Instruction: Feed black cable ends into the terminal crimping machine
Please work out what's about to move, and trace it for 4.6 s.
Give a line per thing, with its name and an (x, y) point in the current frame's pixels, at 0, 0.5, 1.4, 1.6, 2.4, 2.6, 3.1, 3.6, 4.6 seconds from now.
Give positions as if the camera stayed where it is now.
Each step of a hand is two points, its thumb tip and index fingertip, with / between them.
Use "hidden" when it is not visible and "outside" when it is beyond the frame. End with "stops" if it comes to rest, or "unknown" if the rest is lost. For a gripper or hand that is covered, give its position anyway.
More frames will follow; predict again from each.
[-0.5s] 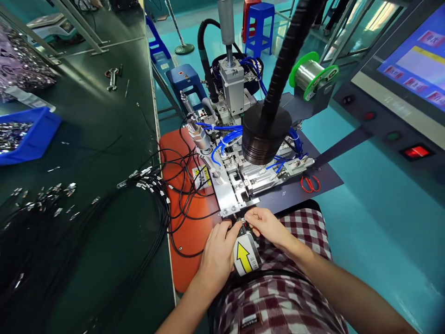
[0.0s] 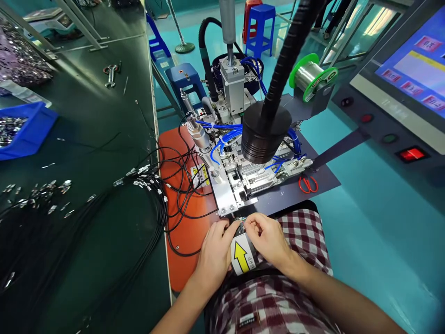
black cable with stripped end: (172, 248) (172, 247) (165, 256) (158, 252) stops
black cable with stripped end: hidden hidden hidden hidden hidden hidden (139, 247) (151, 261) (175, 261)
left hand: (229, 237)/(239, 221) (227, 236)/(238, 221) (210, 264)/(205, 240) (212, 257)/(204, 234) (205, 226)/(200, 206) (160, 253)/(162, 242) (135, 278)/(135, 282) (213, 250)/(213, 248) (241, 265)/(247, 249)
right hand: (246, 222)/(246, 228) (246, 214)/(248, 221) (242, 214)/(247, 222) (242, 215)/(246, 222) (268, 218)/(265, 222) (278, 218)/(275, 220) (266, 229)/(268, 238) (230, 285)/(207, 290) (247, 248)/(244, 247)

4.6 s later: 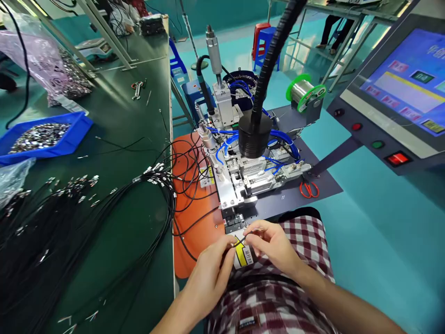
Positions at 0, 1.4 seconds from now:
left hand: (238, 252)/(245, 238) (251, 238)/(253, 241)
right hand: (244, 237)/(242, 237) (249, 231)/(251, 238)

